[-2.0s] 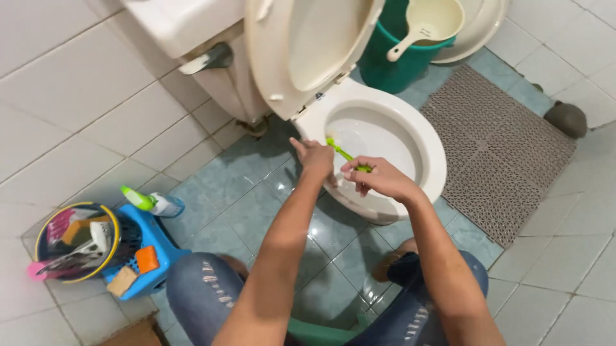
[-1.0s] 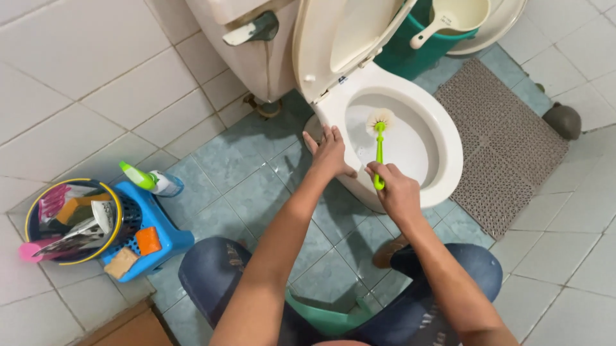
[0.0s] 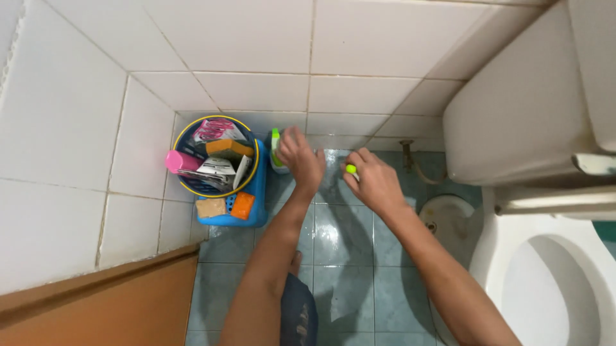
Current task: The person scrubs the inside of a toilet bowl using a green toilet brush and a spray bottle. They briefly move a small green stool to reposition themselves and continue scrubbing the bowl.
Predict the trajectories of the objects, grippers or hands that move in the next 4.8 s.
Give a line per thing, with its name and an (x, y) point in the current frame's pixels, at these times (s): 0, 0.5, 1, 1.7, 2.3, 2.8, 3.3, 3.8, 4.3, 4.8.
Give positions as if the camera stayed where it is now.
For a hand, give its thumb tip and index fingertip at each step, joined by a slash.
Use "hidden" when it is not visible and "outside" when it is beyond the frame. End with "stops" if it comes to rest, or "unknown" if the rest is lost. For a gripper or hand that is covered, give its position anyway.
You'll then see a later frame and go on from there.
green toilet brush: (350, 170) (327, 152) (369, 181) outside outside outside outside outside (605, 331) (558, 295)
spray bottle with green nozzle: (278, 154) (279, 152) (341, 151) (597, 322) (579, 319) (532, 344) outside (531, 325) (510, 319) (480, 284)
left hand: (321, 153)/(296, 127) (290, 157)/(268, 139) (345, 154)/(337, 130) outside outside outside/(583, 336) outside/(576, 339) outside/(569, 294) (576, 308)/(534, 287) (524, 276)/(509, 252)
right hand: (344, 172)/(351, 167) (319, 155)/(320, 150) (362, 159)/(360, 153) outside outside outside outside outside (573, 333)/(574, 338) (523, 299)/(521, 307)

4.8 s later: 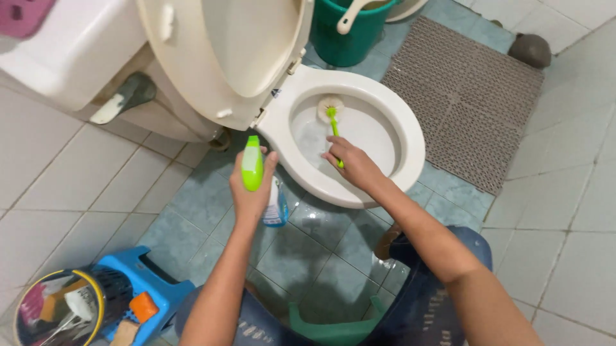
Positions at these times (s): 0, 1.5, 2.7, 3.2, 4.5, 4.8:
green toilet brush: (335, 129) (367, 139) (353, 124) (335, 126) (360, 159) (369, 142)
spray bottle with green nozzle: (267, 189) (290, 191) (290, 189) (290, 188) (290, 183) (289, 180)
left hand: (276, 157)/(263, 151) (305, 158)/(288, 151) (304, 156)/(287, 149) stops
right hand: (325, 154)/(333, 157) (337, 147)/(349, 156) (339, 149)/(342, 149) (321, 151)/(330, 156) (376, 188)/(373, 187) (379, 159)/(371, 159)

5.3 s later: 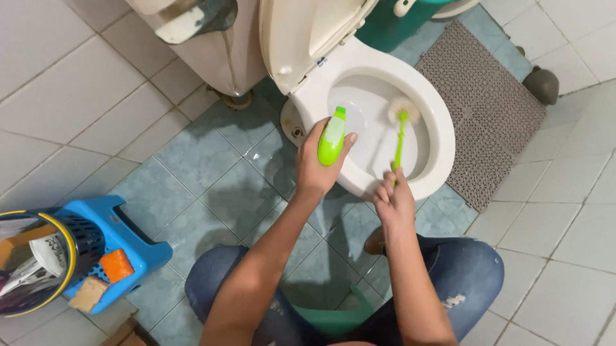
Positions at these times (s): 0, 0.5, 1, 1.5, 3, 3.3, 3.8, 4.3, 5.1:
green toilet brush: (399, 144) (403, 150) (392, 133) (371, 139) (408, 141) (393, 148) (416, 126) (417, 120) (415, 132)
spray bottle with green nozzle: (327, 154) (327, 152) (330, 150) (332, 150) (333, 153) (334, 147) stops
left hand: (356, 136)/(334, 119) (353, 135)/(333, 118) (356, 135)/(335, 117) (360, 133)/(338, 115) stops
right hand: (398, 169)/(392, 163) (401, 177)/(394, 172) (388, 150)/(382, 147) (386, 165)/(378, 160) (411, 176)/(413, 162) (404, 168)/(401, 160) (440, 133)/(437, 126) (434, 147)/(431, 146) (429, 125)/(433, 127)

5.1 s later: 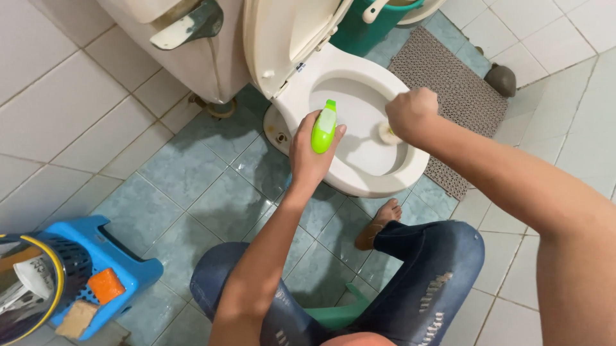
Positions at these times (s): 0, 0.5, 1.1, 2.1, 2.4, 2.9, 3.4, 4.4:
green toilet brush: (392, 128) (391, 117) (383, 123) (400, 167) (409, 165) (399, 135) (411, 118) (374, 147)
spray bottle with green nozzle: (321, 142) (323, 144) (321, 160) (348, 188) (339, 191) (348, 168) (345, 161) (349, 165)
left hand: (346, 128)/(324, 112) (349, 131)/(327, 116) (346, 135)/(328, 122) (372, 166)/(354, 151) (361, 166)/(347, 154) (369, 139)/(352, 132) (371, 131)/(351, 133) (382, 126)/(359, 136)
right hand: (404, 120)/(407, 122) (407, 133)/(408, 137) (381, 153)/(376, 155) (420, 179)/(415, 180) (437, 174)/(432, 170) (427, 159)/(418, 149) (439, 141)/(434, 133) (375, 157)/(371, 147)

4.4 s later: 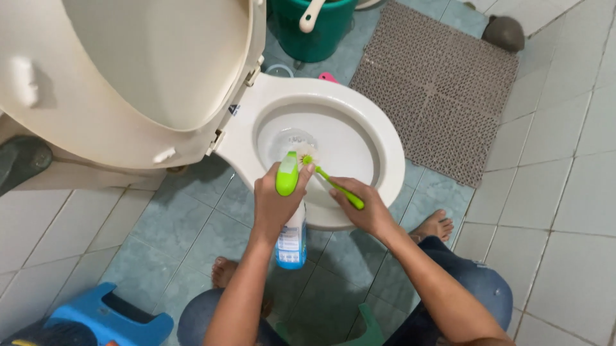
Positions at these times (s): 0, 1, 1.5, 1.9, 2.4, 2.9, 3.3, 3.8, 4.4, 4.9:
green toilet brush: (329, 179) (357, 172) (358, 195) (356, 181) (364, 180) (369, 186) (375, 178) (357, 181) (345, 181) (341, 186)
spray bottle with green nozzle: (291, 217) (288, 218) (290, 219) (288, 215) (289, 216) (289, 217) (288, 217) (290, 217) (301, 213) (305, 210)
left hand: (317, 165)/(299, 179) (317, 177)/(296, 173) (315, 178)/(296, 175) (315, 174)/(294, 172) (316, 176)/(296, 172) (317, 177)/(298, 176) (317, 177)/(298, 175) (317, 178)/(298, 174) (327, 182)/(300, 168) (344, 186)/(307, 147)
right hand: (331, 191)/(326, 179) (351, 170)/(359, 184) (311, 216)/(326, 222) (318, 202)/(328, 205) (339, 186)/(348, 198) (413, 132)/(397, 170) (387, 126)/(385, 171) (314, 194)/(326, 201) (298, 214)/(306, 167) (307, 199)/(310, 154)

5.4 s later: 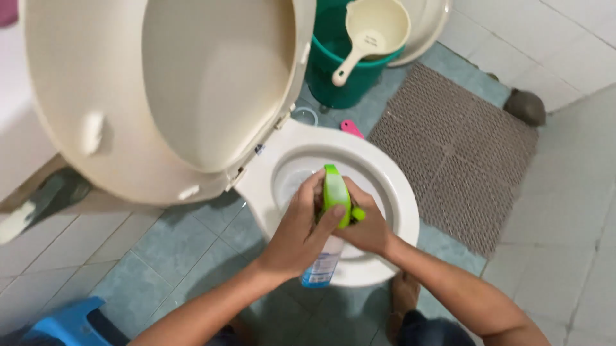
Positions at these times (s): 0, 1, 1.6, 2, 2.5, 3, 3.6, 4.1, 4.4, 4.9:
green toilet brush: (357, 213) (374, 147) (359, 234) (338, 253) (254, 298) (232, 331) (274, 262) (358, 104) (396, 140) (434, 143)
spray bottle with green nozzle: (326, 237) (348, 171) (309, 239) (290, 256) (268, 315) outside (249, 312) (347, 157) (380, 186) (403, 185)
small green plastic stool with backrest: outside outside outside outside outside outside outside outside (492, 325) (538, 242)
left hand: (346, 212)/(328, 170) outside outside outside outside outside outside outside outside outside
right hand: (320, 223)/(323, 184) (344, 182)/(325, 117) (294, 232)/(289, 176) (272, 263)/(262, 192) (267, 322)/(224, 286) outside/(191, 318) (244, 339)/(190, 243) (353, 178)/(264, 112) (384, 208)/(301, 161) (382, 195)/(325, 145)

